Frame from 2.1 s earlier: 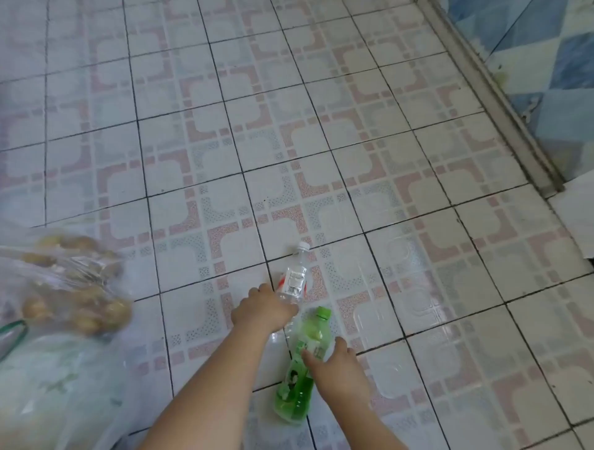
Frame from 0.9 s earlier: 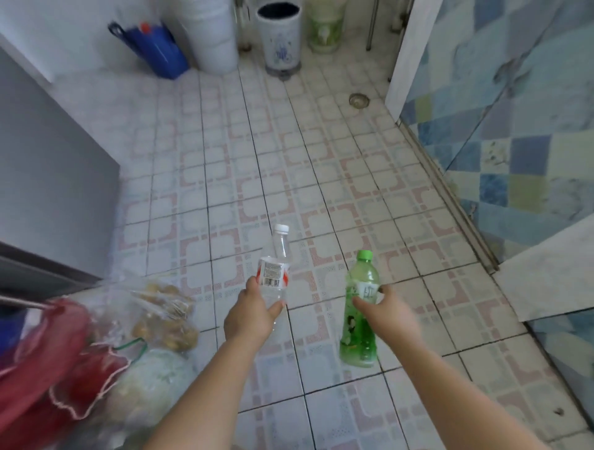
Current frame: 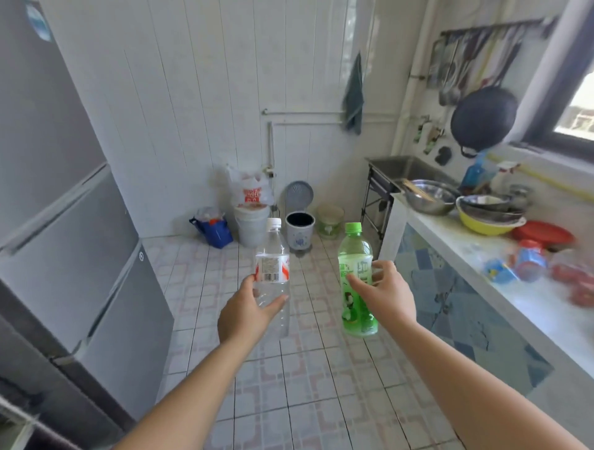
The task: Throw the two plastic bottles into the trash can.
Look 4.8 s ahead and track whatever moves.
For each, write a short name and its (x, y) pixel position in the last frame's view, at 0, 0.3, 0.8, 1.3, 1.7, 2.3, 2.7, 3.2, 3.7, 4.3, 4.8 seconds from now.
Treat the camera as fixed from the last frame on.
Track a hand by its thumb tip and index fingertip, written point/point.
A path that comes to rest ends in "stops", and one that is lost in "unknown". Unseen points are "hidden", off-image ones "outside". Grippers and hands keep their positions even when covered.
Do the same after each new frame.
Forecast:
clear bottle with red and white label: (272, 278) (301, 215) (305, 171) (278, 144) (288, 139) (302, 136) (295, 140) (291, 171) (296, 199) (297, 215) (297, 219)
green plastic bottle: (356, 280) (361, 219) (349, 174) (312, 148) (312, 143) (321, 139) (312, 142) (309, 171) (309, 202) (305, 217) (303, 222)
left hand: (287, 291)/(257, 273) (315, 226)/(291, 214) (316, 177)/(295, 174) (285, 150)/(272, 148) (295, 145)/(285, 143) (307, 139)/(298, 140) (300, 142)/(293, 143) (295, 172)/(289, 175) (300, 198)/(295, 203) (299, 213)/(294, 218) (299, 218)/(295, 222)
right hand: (348, 273)/(370, 266) (353, 213)/(369, 208) (343, 169)/(356, 168) (308, 144)/(319, 144) (309, 139)/(317, 139) (318, 136)/(324, 137) (310, 139)/(315, 140) (307, 169)/(312, 171) (307, 200)/(310, 204) (302, 213)/(306, 218) (301, 221)/(302, 223)

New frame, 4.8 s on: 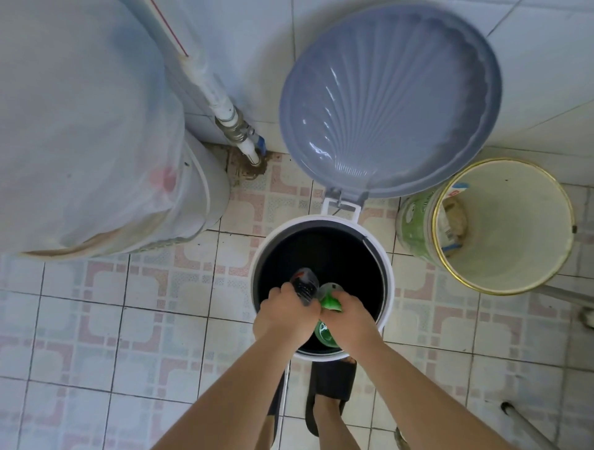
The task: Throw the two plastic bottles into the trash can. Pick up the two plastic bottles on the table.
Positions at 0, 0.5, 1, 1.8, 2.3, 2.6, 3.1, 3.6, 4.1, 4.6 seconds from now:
clear bottle with red and white label: (303, 286) (300, 304) stops
green plastic bottle: (328, 314) (329, 298) stops
left hand: (314, 298)/(294, 292) (281, 307)/(271, 266) unknown
right hand: (317, 306)/(324, 294) (355, 303)/(362, 260) unknown

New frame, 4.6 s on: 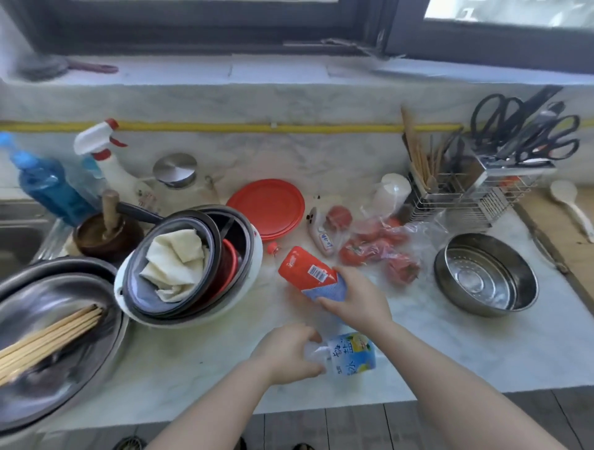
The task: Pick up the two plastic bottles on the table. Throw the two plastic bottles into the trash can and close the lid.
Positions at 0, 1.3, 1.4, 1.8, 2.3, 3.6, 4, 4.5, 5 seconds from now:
clear bottle with blue and yellow label: (332, 355) hidden hidden hidden hidden hidden hidden outside outside
bottle with red and blue label: (312, 275) outside hidden hidden hidden hidden outside outside outside
right hand: (318, 297)/(329, 273) outside outside unknown

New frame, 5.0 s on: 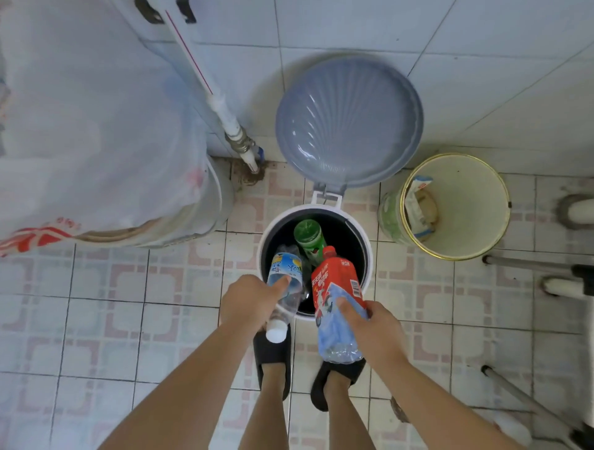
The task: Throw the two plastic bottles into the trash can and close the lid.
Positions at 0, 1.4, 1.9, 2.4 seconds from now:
clear bottle with blue and yellow label: (283, 290) (287, 251) (287, 251) hidden
bottle with red and blue label: (338, 304) (325, 253) stops
gray trash can lid: (349, 122) (349, 122) (350, 127) (333, 189)
left hand: (285, 274)/(267, 303) (328, 69)/(322, 21) (330, 101)/(326, 48) (290, 254)/(292, 189)
right hand: (342, 298)/(351, 316) (394, 80)/(433, 36) (377, 109)/(411, 70) (368, 264)/(390, 204)

